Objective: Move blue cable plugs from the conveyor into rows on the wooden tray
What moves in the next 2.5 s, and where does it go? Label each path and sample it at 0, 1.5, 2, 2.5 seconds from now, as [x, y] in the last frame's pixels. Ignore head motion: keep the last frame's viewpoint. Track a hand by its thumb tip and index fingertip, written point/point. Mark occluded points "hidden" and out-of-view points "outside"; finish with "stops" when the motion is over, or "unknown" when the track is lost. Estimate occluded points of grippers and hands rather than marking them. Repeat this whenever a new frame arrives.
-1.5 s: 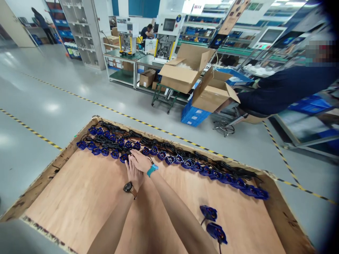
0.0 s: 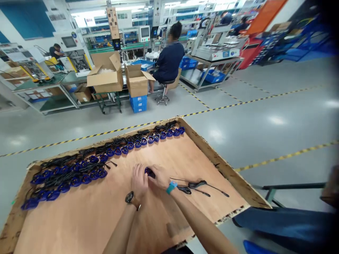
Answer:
blue plug pair with black cables: [150, 172] [133, 210] [114, 176] [110, 172]
left hand: [145, 174]/[143, 165] [135, 218]/[135, 199] [126, 172]/[119, 167] [124, 170]/[115, 163]
right hand: [148, 176]/[147, 167] [159, 179]/[148, 174] [110, 165]/[107, 164] [109, 163]/[108, 164]

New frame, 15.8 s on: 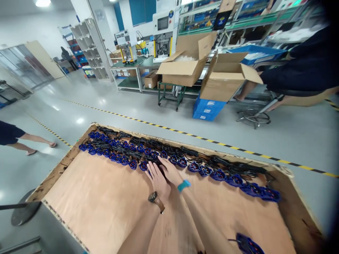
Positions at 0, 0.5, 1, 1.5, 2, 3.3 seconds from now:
blue plug pair with black cables: [249, 245] [249, 245] [249, 245] [210, 217] [151, 219] [173, 185]
left hand: [161, 178]/[154, 164] [145, 175]/[148, 164] [148, 173]/[146, 160] [169, 199]/[173, 187] [153, 235]/[158, 210] [188, 195]/[180, 178]
right hand: [162, 165]/[157, 158] [149, 179]/[148, 168] [173, 192]/[177, 178] [204, 213]/[208, 209] [153, 229]/[149, 221] [169, 165]/[166, 161]

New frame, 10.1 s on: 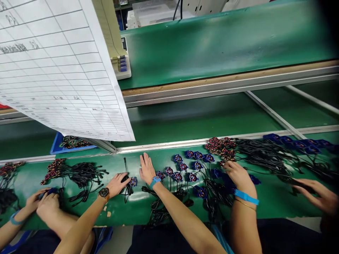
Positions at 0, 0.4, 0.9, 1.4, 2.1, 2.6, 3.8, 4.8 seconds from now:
blue plug pair with black cables: [130, 181] [130, 178] [126, 173] [118, 166] hidden hidden hidden hidden
blue plug pair with black cables: [145, 163] [142, 161] [138, 172] [181, 232] hidden hidden hidden hidden
left hand: [124, 183]/[131, 178] [123, 181]/[129, 180] [122, 176]/[126, 175] [116, 169]/[119, 167] unknown
right hand: [142, 169]/[141, 156] [141, 168]/[141, 161] [140, 178]/[141, 175] outside unknown

